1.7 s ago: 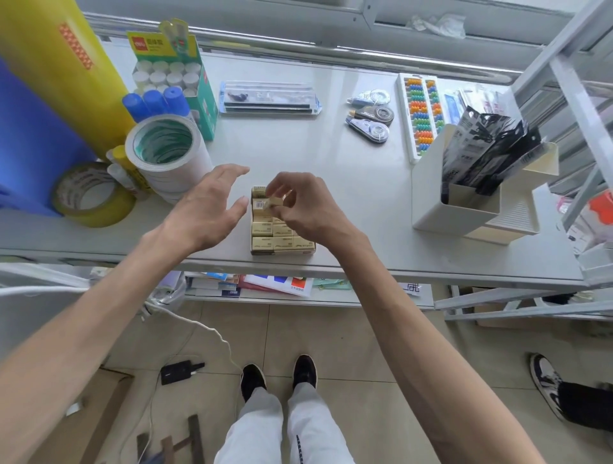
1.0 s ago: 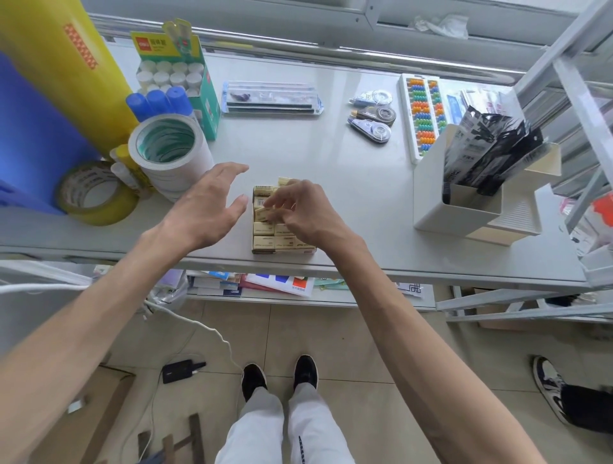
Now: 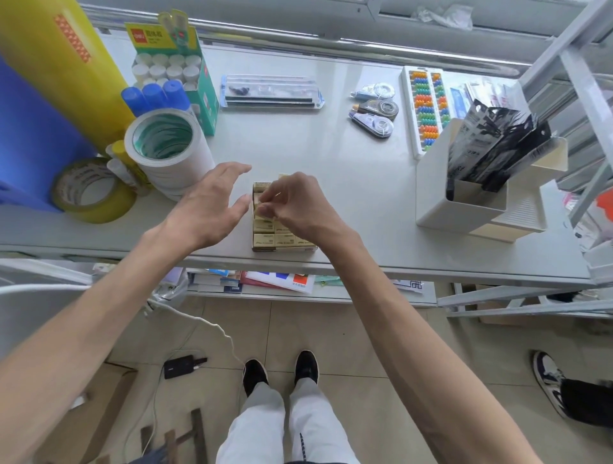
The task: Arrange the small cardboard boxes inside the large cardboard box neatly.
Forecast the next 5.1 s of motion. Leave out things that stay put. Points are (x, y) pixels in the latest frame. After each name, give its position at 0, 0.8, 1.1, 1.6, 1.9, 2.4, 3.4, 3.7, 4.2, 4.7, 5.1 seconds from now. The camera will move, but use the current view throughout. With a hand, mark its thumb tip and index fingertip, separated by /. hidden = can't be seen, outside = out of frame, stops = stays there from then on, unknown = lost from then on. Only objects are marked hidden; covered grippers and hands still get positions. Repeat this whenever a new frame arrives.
right hand: (264, 208)/(264, 204) (269, 214)/(269, 209) (264, 214)/(268, 208) (264, 213)/(267, 208) (272, 211)/(269, 211) (315, 185)/(302, 186) (309, 186)/(305, 194) (300, 192)/(301, 188) (308, 184)/(303, 181) (303, 191)/(306, 187) (316, 194)/(307, 186)

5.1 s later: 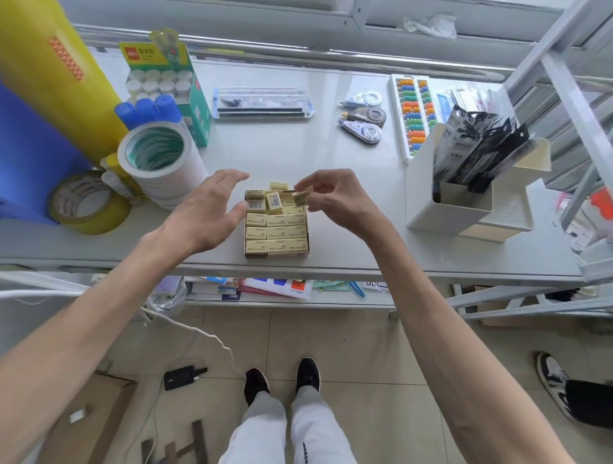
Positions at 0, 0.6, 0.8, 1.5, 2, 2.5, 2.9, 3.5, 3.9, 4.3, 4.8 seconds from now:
small yellow cardboard box: (302, 197) (295, 207) (294, 207) hidden hidden hidden hidden (295, 208) stops
small yellow cardboard box: (273, 201) (273, 201) (273, 201) (273, 200) (273, 199) (273, 198) (274, 197) (283, 187) (281, 184) (278, 195) (274, 202)
right hand: (306, 200)/(296, 192) (291, 204)/(289, 202) (296, 202)/(287, 202) (271, 205)/(286, 207) (264, 207)/(280, 212) (280, 204)/(290, 202) (282, 205)/(287, 202) (292, 174)/(290, 188) (291, 175)/(286, 185) (282, 183)/(282, 192) (276, 196)/(279, 204)

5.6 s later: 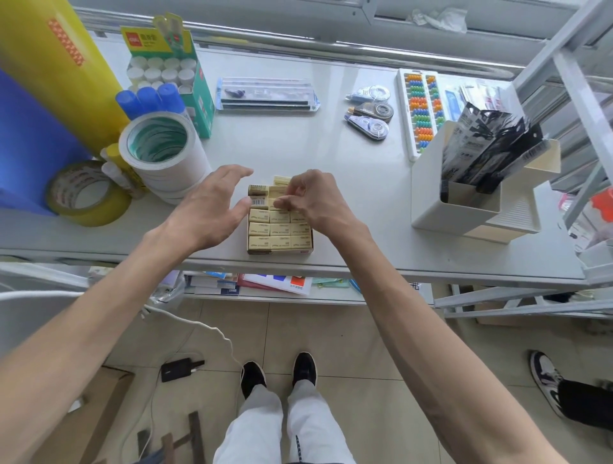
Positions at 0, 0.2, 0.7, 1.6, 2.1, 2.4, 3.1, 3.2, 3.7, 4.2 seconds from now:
small yellow cardboard box: (282, 180) (282, 180) (283, 183) (307, 183) (301, 191) (298, 192) (278, 168) (286, 187) (287, 193) (296, 193)
left hand: (250, 196)/(251, 168) (247, 193)/(249, 166) (250, 191)/(252, 163) (256, 193)/(259, 164) (255, 190)/(263, 165) (252, 189)/(259, 163) (245, 194)/(237, 152) (248, 198)/(241, 157) stops
right hand: (276, 202)/(288, 204) (278, 200)/(283, 199) (282, 178)/(284, 183) (308, 185)/(292, 176) (300, 189)/(299, 185) (303, 189)/(298, 183) (278, 171)/(280, 167) (288, 189)/(286, 184) (289, 202)/(288, 189) (292, 167)/(277, 166)

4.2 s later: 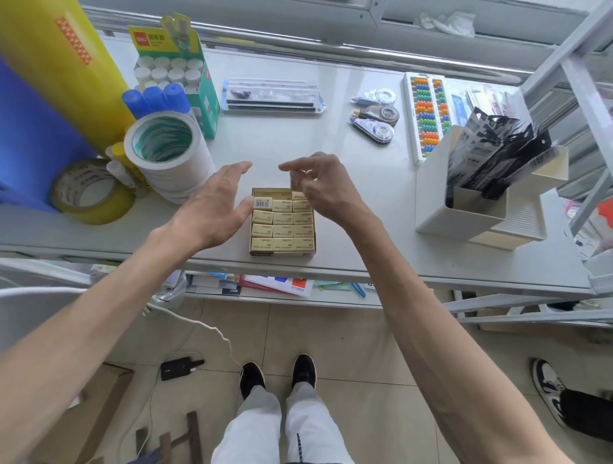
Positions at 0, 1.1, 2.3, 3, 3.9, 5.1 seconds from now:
left hand: (253, 196)/(249, 158) (250, 193)/(245, 158) (242, 199)/(238, 165) (241, 201)/(238, 168) (243, 198)/(240, 165) (243, 212)/(269, 215)
right hand: (297, 169)/(281, 167) (285, 188)/(283, 189) (276, 213)/(264, 206) (267, 211)/(267, 194) (261, 200)/(250, 195) (320, 207)/(315, 206)

